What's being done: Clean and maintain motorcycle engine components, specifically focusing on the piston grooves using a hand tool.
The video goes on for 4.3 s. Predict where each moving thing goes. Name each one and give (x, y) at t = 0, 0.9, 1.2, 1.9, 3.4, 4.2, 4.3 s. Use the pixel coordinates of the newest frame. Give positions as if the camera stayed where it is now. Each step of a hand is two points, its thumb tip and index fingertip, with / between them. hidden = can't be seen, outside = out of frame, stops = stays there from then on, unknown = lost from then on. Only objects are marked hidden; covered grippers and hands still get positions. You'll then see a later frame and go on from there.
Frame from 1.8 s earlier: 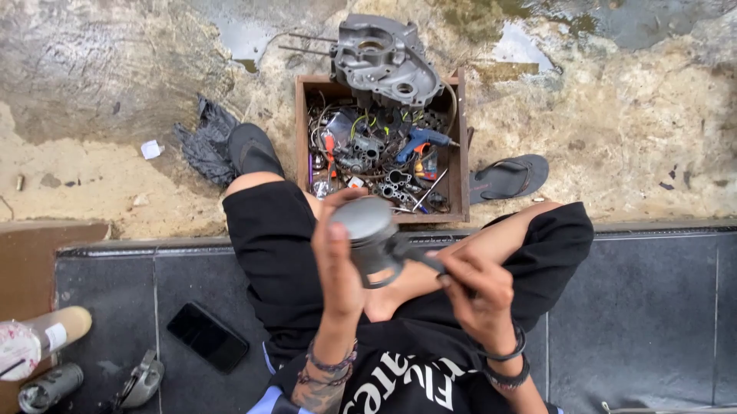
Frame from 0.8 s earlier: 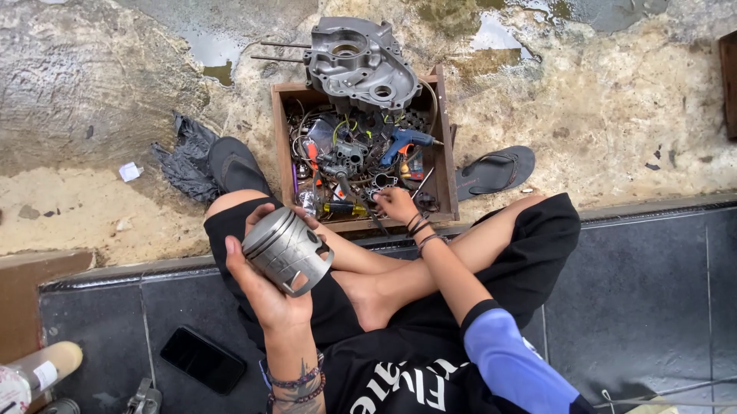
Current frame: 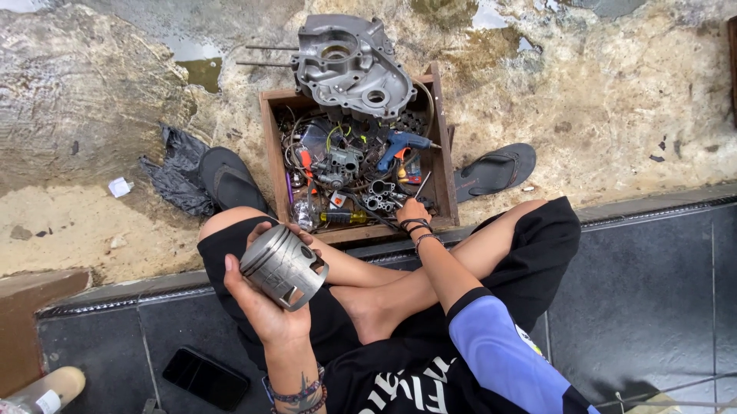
silver metal piston: (284, 268) (291, 278) (308, 278) outside outside (330, 407) (330, 407)
long metal scraper tool: (420, 189) (407, 172) (431, 176) outside outside outside outside
left hand: (228, 258)/(268, 227) (231, 268)/(272, 236) (242, 262)/(289, 228) outside/(366, 328) outside/(336, 347) outside/(333, 334) outside/(331, 339)
right hand: (403, 210)/(407, 212) (404, 184)/(401, 178) (421, 219)/(414, 190) outside/(469, 402) outside outside outside

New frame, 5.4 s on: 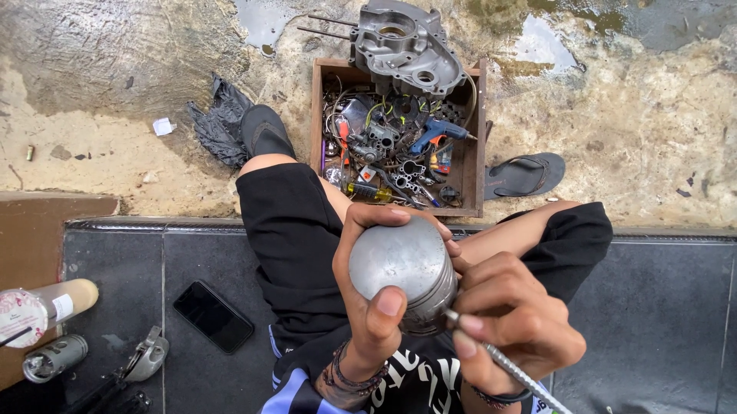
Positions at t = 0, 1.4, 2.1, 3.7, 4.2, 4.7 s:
silver metal piston: (404, 271) (398, 260) (395, 250) (395, 256) (401, 265) (395, 267)
long metal scraper tool: (507, 363) (507, 356) (513, 350) hidden (521, 355) (515, 358)
left hand: (398, 293)/(405, 224) (392, 269)/(398, 214) (391, 261)/(397, 209) (364, 252)/(393, 204) (387, 273)/(402, 215) (400, 287)/(397, 217)
right hand: (458, 336)/(470, 329) (443, 325)/(460, 321) (440, 312)/(459, 312) unknown

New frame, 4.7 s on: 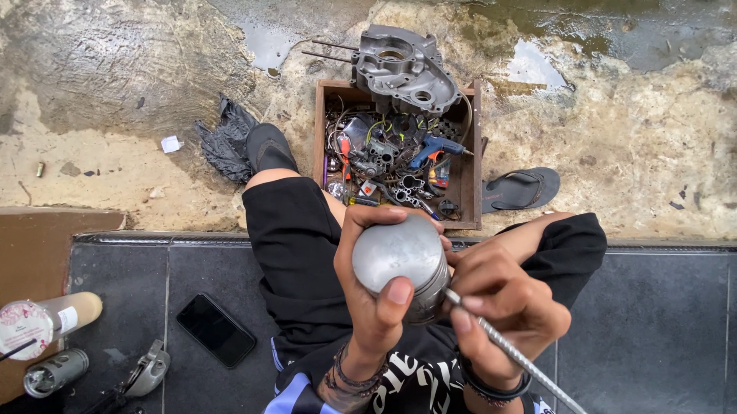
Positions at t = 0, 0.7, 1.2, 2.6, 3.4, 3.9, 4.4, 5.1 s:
silver metal piston: (401, 266) (404, 265) (405, 269) (387, 265) (384, 266) stops
long metal scraper tool: (515, 353) (520, 350) (519, 350) (484, 355) (489, 350) (492, 347) (485, 353) (487, 350)
left hand: (407, 281)/(401, 222) (408, 280)/(402, 223) (410, 282)/(403, 227) (390, 285)/(385, 229) (388, 282)/(385, 227) stops
right hand: (455, 314)/(472, 316) (459, 312)/(477, 316) (456, 315)/(473, 318) (439, 321)/(457, 323) stops

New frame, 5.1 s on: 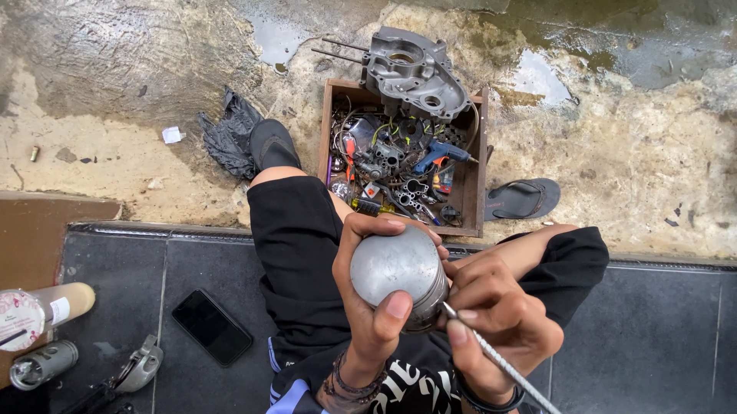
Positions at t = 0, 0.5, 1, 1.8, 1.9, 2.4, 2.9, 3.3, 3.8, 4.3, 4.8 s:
silver metal piston: (398, 275) (396, 280) (379, 277) (385, 277) (384, 276) (383, 275) (380, 275) (367, 297) (376, 303) (385, 299) (388, 299)
long metal scraper tool: (502, 362) (504, 363) (479, 340) (477, 307) (471, 314) (472, 317) (471, 337) (475, 360) (486, 356) (495, 356) (481, 366)
left hand: (406, 293)/(399, 236) (405, 299)/(397, 239) (379, 287)/(379, 227) (386, 280)/(382, 223) (386, 284)/(382, 225) (384, 285)/(385, 222) (377, 288)/(383, 226) (361, 342)/(357, 255) (383, 349)/(360, 265) (392, 343)/(367, 260) (396, 344)/(375, 259)
right hand: (450, 327)/(470, 334) (451, 328)/(471, 332) (432, 316)/(457, 320) (448, 287)/(463, 299) (444, 295)/(464, 310) (447, 296)/(459, 301) (438, 319)/(454, 314) (435, 324)/(444, 328) (437, 327)/(452, 330) (446, 333)/(460, 334) (442, 342)/(455, 338)

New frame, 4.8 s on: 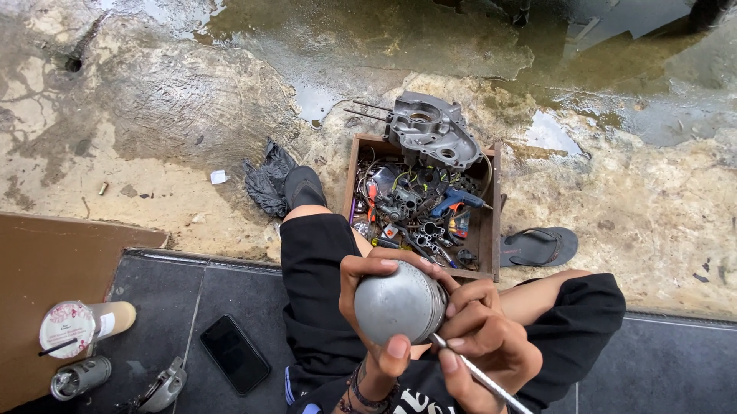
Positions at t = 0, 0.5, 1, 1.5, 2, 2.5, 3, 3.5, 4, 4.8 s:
silver metal piston: (400, 304) (398, 298) (390, 300) (392, 332) (401, 354) (400, 344) (395, 337) (395, 332) (407, 337) (400, 334)
long metal scraper tool: (483, 377) (482, 371) (475, 372) (483, 391) (492, 396) (488, 399) (482, 396) (485, 392) (504, 382) (503, 378)
left hand: (404, 336)/(391, 273) (402, 322)/(393, 265) (390, 329)/(383, 269) (390, 372)/(389, 295) (394, 398)/(409, 317) (398, 389)/(404, 308) (394, 378)/(398, 300) (393, 370)/(398, 293) (382, 378)/(394, 281) (386, 367)/(409, 297)
right hand: (447, 352)/(460, 352) (447, 341)/(461, 344) (441, 341)/(459, 348) (456, 366)/(468, 367) (470, 383)/(485, 380) (465, 385)/(478, 383) (456, 379)/(474, 382) (457, 371)/(471, 373) (476, 362)/(484, 361) (463, 354)/(474, 356)

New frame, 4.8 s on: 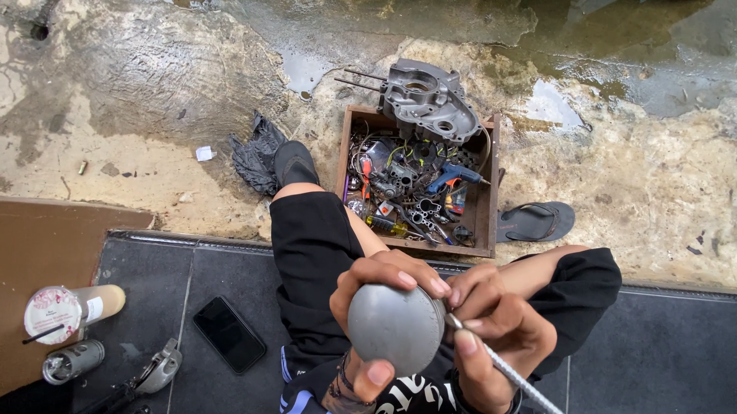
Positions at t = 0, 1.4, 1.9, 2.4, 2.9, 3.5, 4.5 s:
silver metal piston: (397, 327) outside outside (424, 385) (421, 326) (433, 277) (442, 278)
long metal scraper tool: (506, 368) outside outside outside (518, 381) (527, 364) (537, 365)
left hand: (383, 363)/(406, 286) outside/(416, 361) outside/(418, 366) outside/(427, 327) (431, 352)/(426, 277) (413, 266)/(450, 224) (447, 292)/(465, 245)
right hand: (464, 344)/(475, 344) outside outside outside (503, 324)/(507, 330) (494, 331)/(500, 316) (486, 330)/(498, 337)

